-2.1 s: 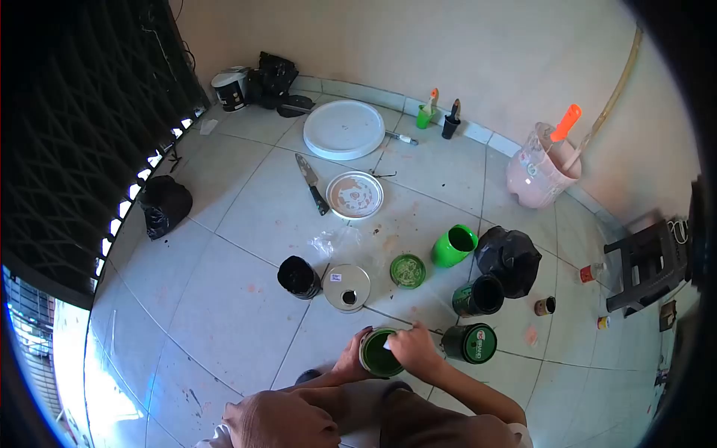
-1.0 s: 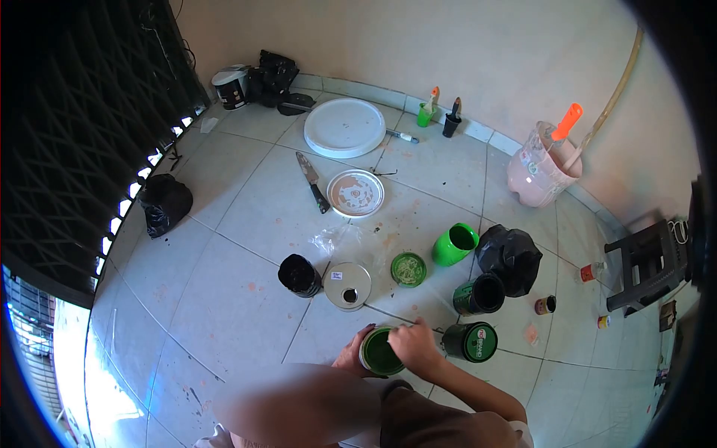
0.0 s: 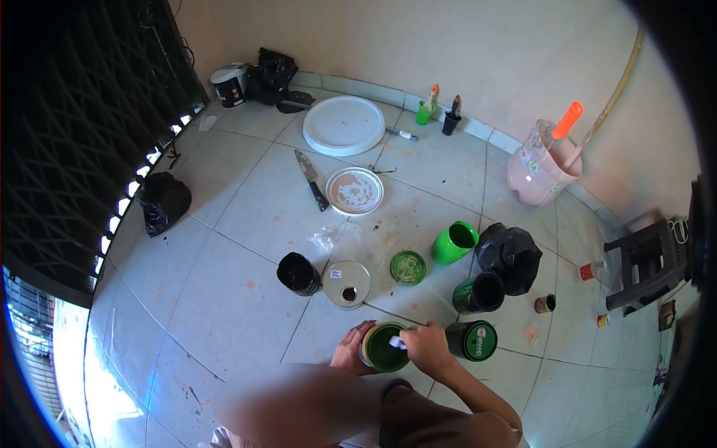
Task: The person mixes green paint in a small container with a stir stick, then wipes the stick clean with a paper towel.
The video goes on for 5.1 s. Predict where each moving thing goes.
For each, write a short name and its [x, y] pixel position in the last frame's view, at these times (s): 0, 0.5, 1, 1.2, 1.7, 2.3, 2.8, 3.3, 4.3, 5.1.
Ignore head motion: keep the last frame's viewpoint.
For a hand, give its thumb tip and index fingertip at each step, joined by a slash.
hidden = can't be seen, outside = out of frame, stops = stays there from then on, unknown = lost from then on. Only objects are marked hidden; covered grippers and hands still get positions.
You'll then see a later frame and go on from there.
white paper towel: [398, 342] [402, 341] [405, 343] [403, 345] [404, 338] [395, 355] [406, 340] [399, 359] [399, 355] [410, 344]
right hand: [403, 345]/[405, 346] [414, 350]/[409, 343] [418, 349]/[415, 347] [416, 355]/[410, 353] [414, 346]/[413, 345] [406, 354]/[406, 355] [415, 345]/[417, 346] [411, 359]/[411, 358] [411, 355]/[412, 356] [420, 348]/[418, 347]

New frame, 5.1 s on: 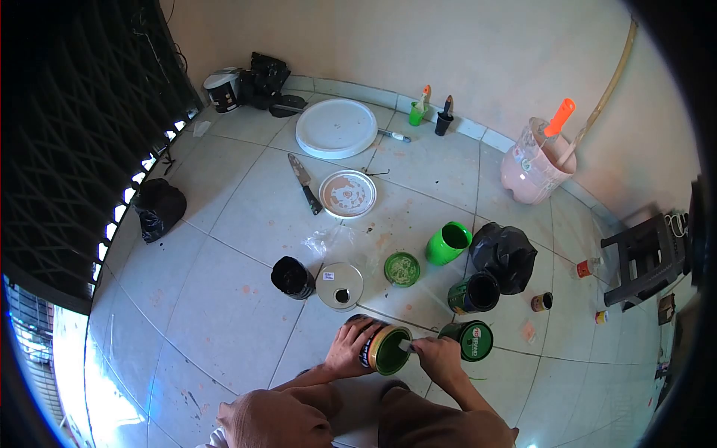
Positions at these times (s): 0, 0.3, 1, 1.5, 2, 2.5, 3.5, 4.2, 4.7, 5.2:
bent wire stir stick: [398, 345] [396, 343] [397, 348] [383, 359] [395, 346] [385, 360] [383, 361] [387, 356] [388, 359] hidden
white paper towel: [404, 345] [403, 344] [404, 348] [390, 360] [402, 346] [391, 362] [390, 362] [394, 357] [394, 360] hidden
right hand: [414, 350]/[412, 348] [413, 349]/[413, 348] [410, 354]/[411, 351] [404, 360]/[403, 359] [409, 351]/[409, 351] [406, 361]/[405, 360] [402, 365]/[401, 364] [409, 359]/[406, 357] [410, 361]/[406, 359] [412, 355]/[403, 351]

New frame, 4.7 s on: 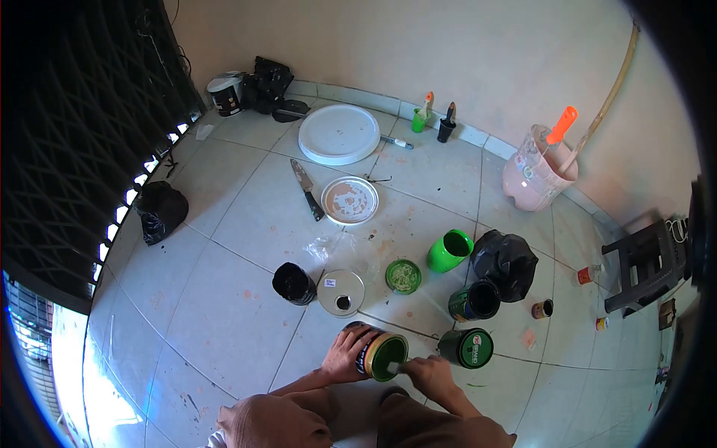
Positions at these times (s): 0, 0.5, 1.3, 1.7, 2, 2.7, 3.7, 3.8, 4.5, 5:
open can of green paint: [378, 353] hidden hidden hidden hidden [408, 351] [459, 400] [471, 403] [487, 395] [487, 395]
bent wire stir stick: [388, 366] hidden hidden hidden hidden [416, 355] [468, 404] [481, 409] [504, 420] hidden
white paper towel: [394, 367] hidden hidden hidden hidden [422, 357] [474, 406] [487, 411] [511, 422] [510, 417]
left hand: [375, 369]/[376, 331] [377, 370]/[377, 332] [380, 370]/[384, 325] [383, 371]/[398, 322] [384, 366]/[408, 317] [392, 369]/[417, 322] [443, 416]/[466, 375] [453, 419]/[476, 381] [447, 417]/[472, 378] [360, 363]/[366, 337]
right hand: [410, 368]/[406, 366] [412, 362]/[403, 358] [419, 360]/[412, 353] [428, 367]/[423, 361] [440, 363]/[431, 355] [440, 367]/[431, 362] [489, 411]/[485, 411] [496, 416]/[495, 416] [517, 422]/[515, 422] [523, 413]/[520, 413]

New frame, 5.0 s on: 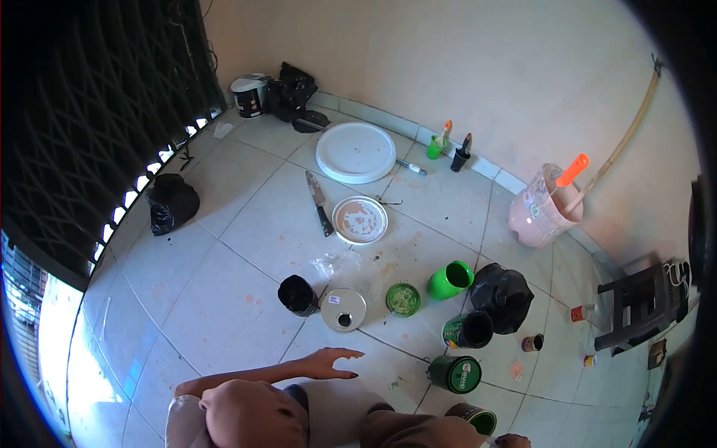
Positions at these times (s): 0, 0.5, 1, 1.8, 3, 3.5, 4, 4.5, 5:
bent wire stir stick: hidden hidden hidden hidden [306, 275] [319, 278] [437, 295] [501, 435] [485, 431]
white paper towel: [490, 442] [491, 443] hidden hidden [350, 267] [356, 260] [462, 289] [518, 445] [492, 430]
left hand: [354, 378]/[362, 354] [357, 374]/[361, 355] [342, 342]/[315, 312] [343, 347]/[319, 312] [296, 335]/[278, 316] [294, 338]/[278, 318] [289, 333]/[273, 313] [282, 313]/[269, 292] [278, 319]/[261, 299]
right hand: [502, 439]/[499, 439] [500, 442]/[499, 443] [497, 437]/[496, 437] [502, 447]/[502, 446] [349, 258]/[341, 252] [348, 254]/[344, 251] [463, 281]/[457, 273] [524, 439]/[523, 437] [497, 430]/[499, 427]

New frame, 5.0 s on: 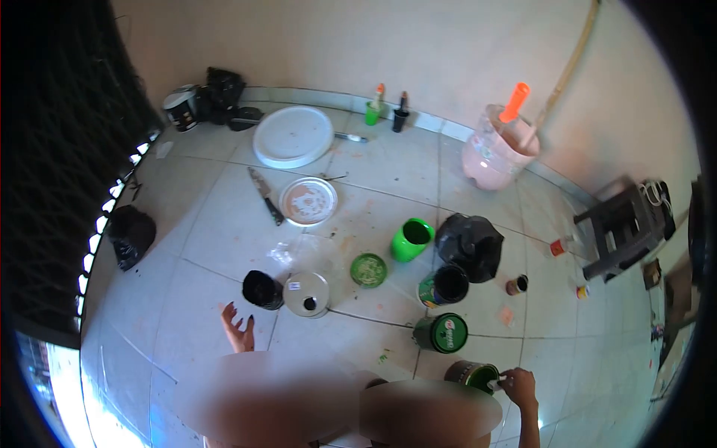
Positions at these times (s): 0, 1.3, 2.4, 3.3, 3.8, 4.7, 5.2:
left hand: [251, 319]/[229, 304] [263, 325]/[246, 310] stops
right hand: [501, 382]/[503, 378] [499, 393]/[501, 394] [500, 392]/[507, 383] [533, 388]/[533, 383] unknown

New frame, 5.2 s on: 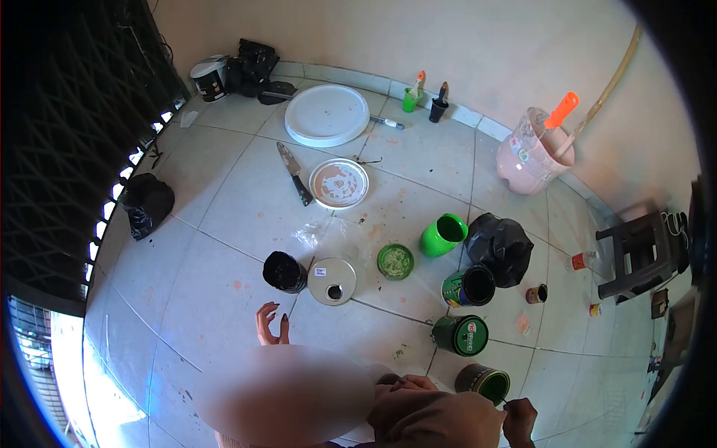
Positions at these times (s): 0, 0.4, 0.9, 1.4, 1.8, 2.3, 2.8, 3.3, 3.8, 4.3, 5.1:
open can of green paint: [483, 384] [483, 384] [483, 384] [483, 384] [483, 384] [504, 382] [425, 330] [379, 338] stops
bent wire stir stick: [500, 399] [510, 402] [512, 397] [524, 396] [524, 396] [524, 396] [524, 396] [524, 396] [524, 396] [524, 396] hidden
white paper towel: hidden hidden hidden hidden hidden hidden hidden outside [472, 402] [467, 317] [434, 319]
left hand: [284, 318]/[276, 306] [286, 320]/[278, 308] [286, 319]/[277, 306] [294, 323]/[289, 311] [315, 330]/[312, 318] [364, 354]/[369, 341] [402, 361]/[398, 304] [378, 357]/[361, 315] [362, 367]/[341, 321] [348, 359]/[346, 330] [412, 312]/[399, 309]
right hand: [505, 409]/[511, 404] [520, 419]/[520, 421] [512, 412]/[519, 401] [441, 422]/[455, 409] [428, 419]/[445, 405] [472, 402]/[503, 378] [403, 357]/[437, 315] [401, 383]/[428, 356] [439, 444]/[457, 447] [470, 334]/[469, 318] [429, 317]/[427, 297]

